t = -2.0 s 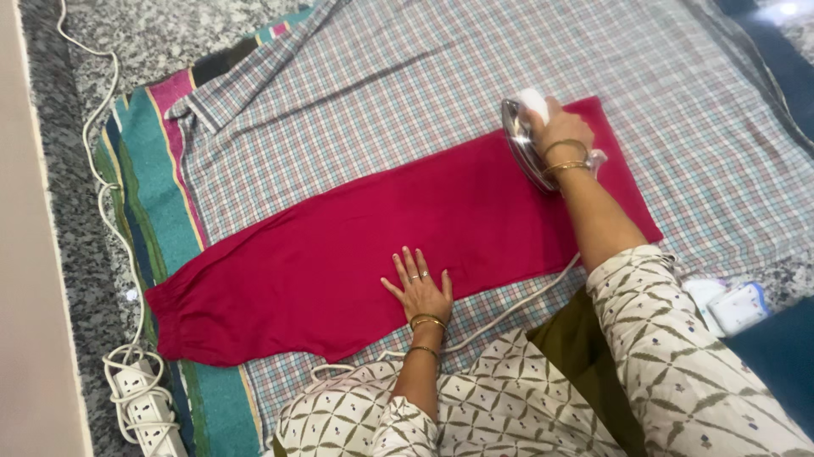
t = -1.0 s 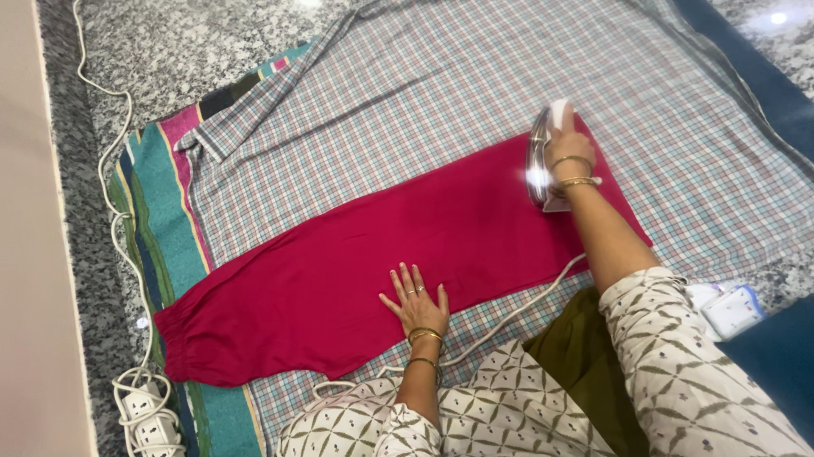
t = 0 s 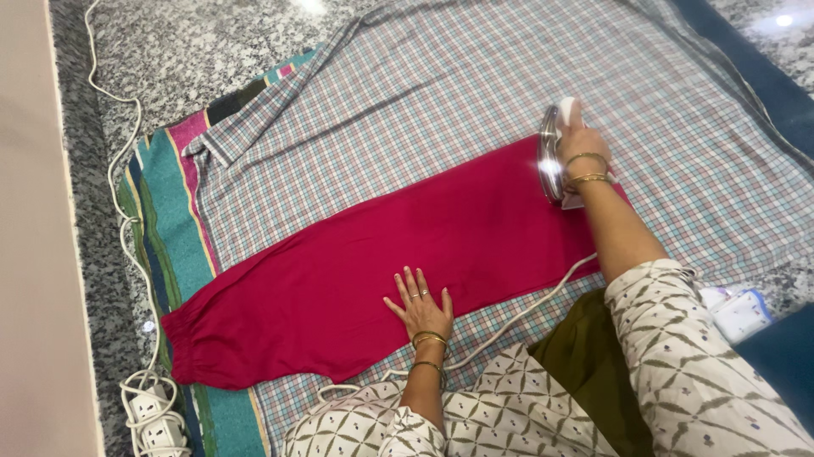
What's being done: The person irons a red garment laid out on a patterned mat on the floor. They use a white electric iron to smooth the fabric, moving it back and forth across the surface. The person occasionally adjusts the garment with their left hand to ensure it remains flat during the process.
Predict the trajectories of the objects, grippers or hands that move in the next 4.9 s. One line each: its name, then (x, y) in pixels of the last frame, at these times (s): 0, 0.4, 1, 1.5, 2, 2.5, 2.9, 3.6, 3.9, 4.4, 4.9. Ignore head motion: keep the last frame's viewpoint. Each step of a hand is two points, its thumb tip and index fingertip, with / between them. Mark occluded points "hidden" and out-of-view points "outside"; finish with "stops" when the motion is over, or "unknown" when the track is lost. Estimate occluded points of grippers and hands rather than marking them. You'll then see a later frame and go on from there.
white electric iron: (562, 155) (568, 164) (588, 162) (605, 177) (606, 172) (619, 210) (597, 210) (559, 248) (547, 250) stops
right hand: (563, 127)/(580, 98) (571, 138)/(585, 109) (590, 134)/(604, 104) (611, 157)/(620, 127) (614, 152)/(620, 124) (630, 197)/(625, 164) (602, 199)/(592, 184) (540, 236)/(552, 229) (526, 242)/(539, 231) (525, 244)/(540, 233) (541, 237)/(561, 222)

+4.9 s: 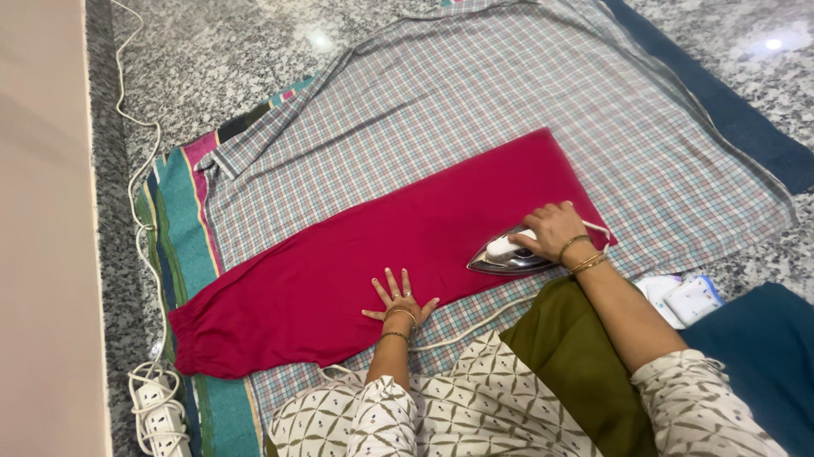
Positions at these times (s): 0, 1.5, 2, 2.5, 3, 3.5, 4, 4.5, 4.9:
white electric iron: (516, 251) (514, 252) (502, 268) (501, 242) (511, 215) (505, 188) (508, 152) (500, 161) (493, 178)
left hand: (439, 301)/(404, 271) (438, 300)/(403, 271) (441, 303)/(402, 272) (441, 302)/(402, 272) (439, 298)/(399, 266) (465, 266)/(450, 236) (462, 264)/(447, 236) stops
right hand: (511, 240)/(531, 228) (507, 245)/(522, 232) (491, 267)/(503, 247) (491, 235)/(512, 227) (515, 206)/(506, 184) (504, 175)/(503, 151) (506, 131)/(517, 110) (500, 141)/(506, 121) (492, 165)/(492, 143)

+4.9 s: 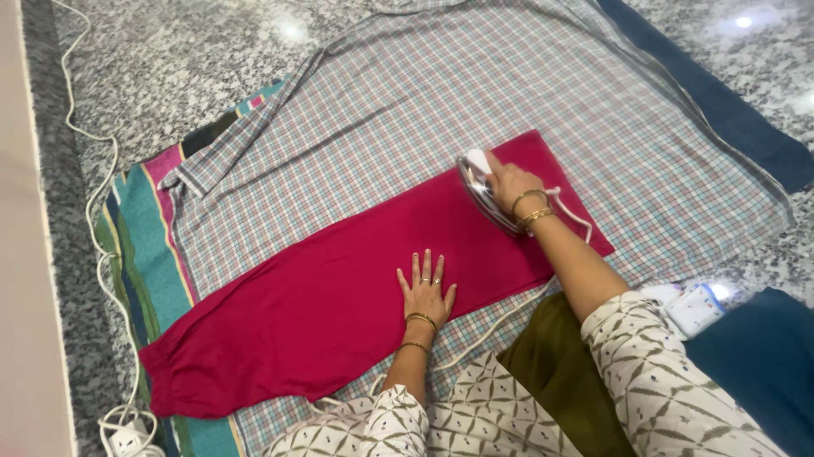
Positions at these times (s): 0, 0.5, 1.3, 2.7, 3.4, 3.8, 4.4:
white electric iron: (491, 188) (505, 247) (507, 285) (409, 281) (376, 282) (342, 278) (352, 280)
left hand: (455, 286)/(441, 256) (437, 360)/(422, 323) (414, 395)/(399, 366) (415, 386)/(400, 372) (412, 388)/(398, 377) (415, 394)/(399, 364) (417, 397)/(401, 367)
right hand: (489, 175)/(488, 150) (499, 238)/(488, 212) (506, 280)/(488, 258) (406, 273)/(395, 250) (369, 278)/(363, 254) (328, 277)/(329, 251) (342, 275)/(330, 249)

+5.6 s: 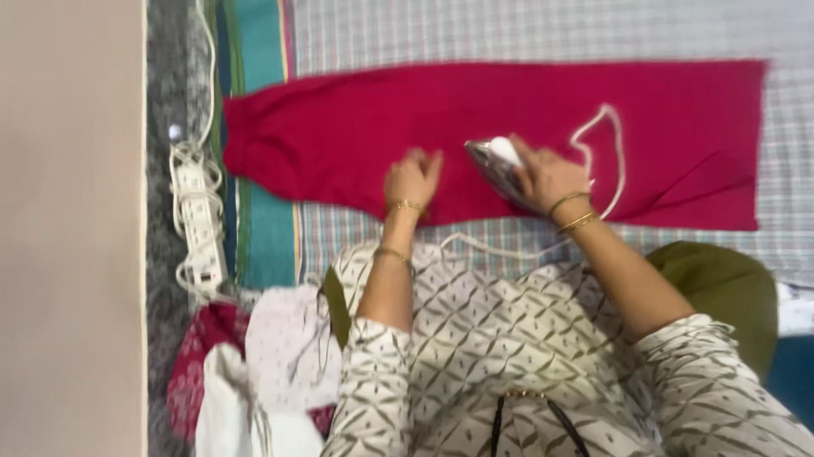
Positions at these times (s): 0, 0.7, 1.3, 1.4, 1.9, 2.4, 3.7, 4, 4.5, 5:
white electric iron: (511, 170) (478, 110) (417, 86) (411, 82) (396, 77) (420, 131) (385, 93) (389, 92) (382, 104) (368, 175)
red trousers: (473, 137) (473, 137) (473, 137) (473, 137) (473, 137) (473, 137) (442, 143) (438, 145) (448, 146) (445, 130)
left hand: (441, 154)/(425, 159) (372, 129)/(345, 127) (370, 129)/(339, 133) (370, 129)/(341, 132) (370, 129)/(342, 130) (295, 156)/(290, 169) (291, 175)/(308, 166) (291, 176)/(308, 167) (293, 176)/(306, 166) (289, 179)/(300, 171)
right hand: (516, 169)/(515, 136) (478, 102)/(482, 64) (418, 77)/(411, 38) (409, 72)/(401, 35) (391, 61)/(406, 57) (421, 126)/(414, 91) (378, 75)/(396, 76) (399, 83)/(400, 79) (380, 92)/(383, 81) (375, 180)/(354, 149)

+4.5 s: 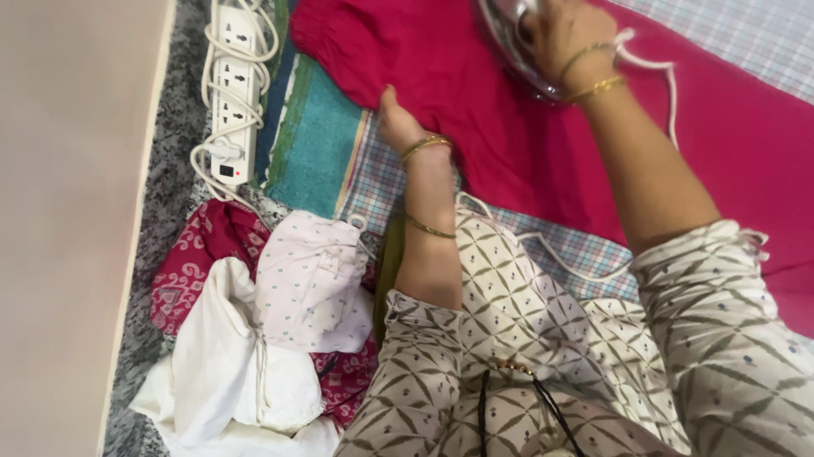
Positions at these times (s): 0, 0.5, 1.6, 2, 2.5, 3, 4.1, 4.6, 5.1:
white electric iron: (524, 38) (479, 125) (491, 171) (444, 116) (505, 189) (517, 178) (442, 137) (513, 182) (541, 148)
red trousers: (547, 114) (553, 94) (558, 101) (572, 120) stops
left hand: (383, 88)/(395, 78) (375, 88)/(384, 81) (363, 83)/(357, 94) (338, 91)/(311, 93) (362, 84)/(337, 78) (407, 220)/(411, 218) (373, 268)/(376, 265) (379, 204)/(383, 197) (476, 181)/(472, 172)
right hand: (532, 22)/(541, 8) (485, 134)/(478, 87) (495, 182)/(486, 138) (446, 124)/(440, 74) (507, 197)/(501, 156) (519, 178)/(518, 139) (438, 136)/(437, 92) (506, 189)/(505, 150) (540, 151)/(554, 111)

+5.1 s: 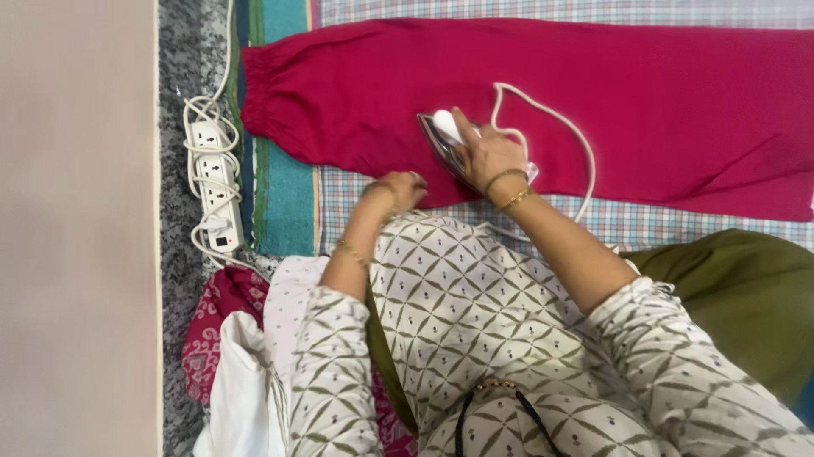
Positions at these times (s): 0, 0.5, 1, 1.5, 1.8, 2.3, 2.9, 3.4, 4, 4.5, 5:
white electric iron: (458, 146) (490, 71) (544, 86) (526, 169) (503, 192) (550, 165) (615, 155) (602, 122) (583, 40) (670, 44) (772, 62)
red trousers: (521, 112) (511, 112) stops
left hand: (424, 192)/(421, 186) (424, 200)/(416, 187) (422, 203)/(414, 192) (421, 202)/(415, 193) (419, 202)/(415, 196) (421, 205)/(415, 200) (492, 149)/(471, 126) (539, 161)/(521, 115) (537, 158)/(519, 111) stops
right hand: (458, 149)/(457, 113) (487, 60)/(495, 20) (546, 76)/(553, 35) (520, 171)/(512, 140) (493, 190)/(490, 157) (546, 157)/(553, 127) (617, 146)/(631, 110) (596, 113)/(609, 76) (579, 26)/outside (675, 29)/outside (791, 39)/outside

